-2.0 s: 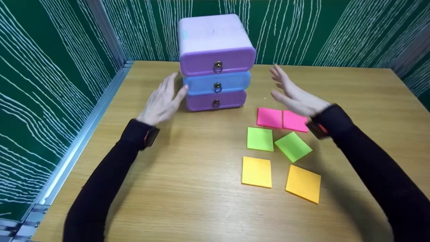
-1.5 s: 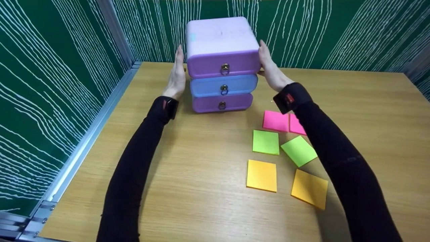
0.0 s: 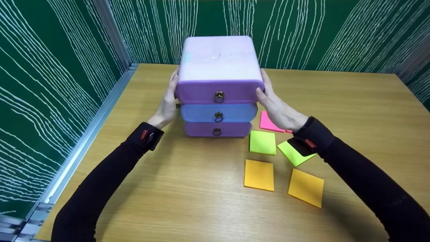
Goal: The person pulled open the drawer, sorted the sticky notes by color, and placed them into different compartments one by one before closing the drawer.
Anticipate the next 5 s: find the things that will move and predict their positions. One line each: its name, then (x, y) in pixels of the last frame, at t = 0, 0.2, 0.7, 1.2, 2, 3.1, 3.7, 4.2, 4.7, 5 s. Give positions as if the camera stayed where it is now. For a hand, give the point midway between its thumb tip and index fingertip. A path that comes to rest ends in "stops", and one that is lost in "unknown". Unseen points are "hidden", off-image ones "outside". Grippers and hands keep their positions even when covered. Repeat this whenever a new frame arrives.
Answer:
purple drawer with ring pull: (219, 92) (219, 92) (219, 96) (219, 111) (216, 120) stops
orange sticky note pad: (259, 175) (259, 175) (259, 175) (259, 175) (259, 175) (259, 181) (263, 185) (249, 133) (210, 90) (202, 94)
right hand: (266, 76) (261, 82) (260, 96) (261, 122) (263, 186) (265, 186) (271, 190) (260, 139) (222, 99) (214, 101)

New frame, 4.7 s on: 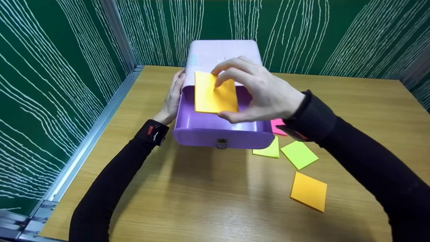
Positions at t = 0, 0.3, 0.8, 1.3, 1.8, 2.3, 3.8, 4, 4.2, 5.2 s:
orange sticky note pad: (216, 93) (206, 96) (201, 104) (205, 119) stops
orange sticky note pad: (309, 192) (309, 192) (309, 192) (309, 192) (309, 192) (309, 192) (315, 128) (294, 113) (280, 106) (240, 119)
right hand: (228, 101) (219, 103) (215, 110) (221, 107) (277, 122) (313, 182) (327, 135) (308, 120) (294, 114) (257, 109)

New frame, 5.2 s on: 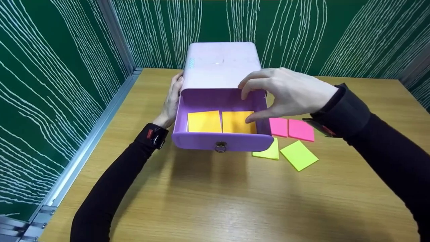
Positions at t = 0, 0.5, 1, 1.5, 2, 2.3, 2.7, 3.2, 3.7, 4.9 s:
purple drawer with ring pull: (222, 124) (222, 124) (222, 124) (224, 120) (224, 120) (223, 113) (223, 104) (223, 98) stops
left hand: (192, 74) (192, 74) (192, 74) (192, 74) (192, 74) (192, 74) (192, 75) (190, 76) (194, 90) (197, 89)
right hand: (256, 111) (265, 115) (263, 115) (266, 107) (267, 106) (265, 96) (263, 80) (264, 75) (272, 106) (266, 129)

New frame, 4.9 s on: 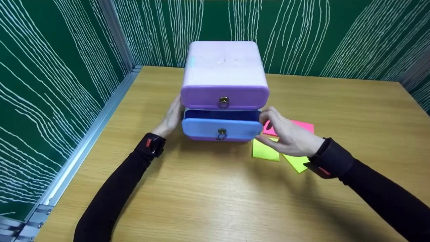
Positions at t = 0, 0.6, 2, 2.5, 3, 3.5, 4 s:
blue drawer with ring pull: (222, 125) (222, 133) (221, 142) stops
green sticky note pad: (266, 150) (266, 150) (270, 148) (270, 150) (269, 154) (272, 167) (280, 161)
right hand: (266, 130) (267, 151) (279, 154) (279, 159) (274, 161) (276, 168) (286, 163)

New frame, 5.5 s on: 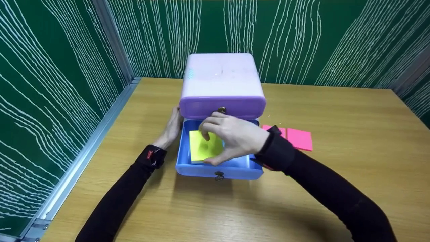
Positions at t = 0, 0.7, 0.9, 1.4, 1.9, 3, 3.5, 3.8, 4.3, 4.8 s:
green sticky note pad: (206, 146) (203, 157) stops
green sticky note pad: hidden (297, 171) (297, 171) (299, 166) (296, 169) (287, 150) (277, 140) (260, 141) (241, 143) (238, 144)
right hand: (215, 151) (245, 149) (277, 153) (316, 166) (307, 171) (307, 154) (298, 146) (281, 145) (262, 148) (260, 151)

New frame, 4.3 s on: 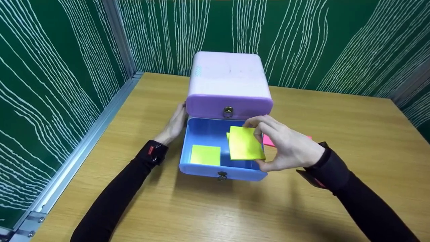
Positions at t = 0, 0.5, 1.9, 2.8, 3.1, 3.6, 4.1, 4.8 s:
blue drawer with ring pull: (224, 151) (224, 151) (224, 151) (223, 151) (223, 151) (224, 140) (225, 131) (225, 127)
green sticky note pad: (247, 143) (243, 144) (238, 159) (238, 159) (238, 159) (238, 159) hidden hidden
right hand: (267, 150) (264, 152) (279, 149) (275, 156) (277, 153) (278, 130) (275, 116) (273, 125)

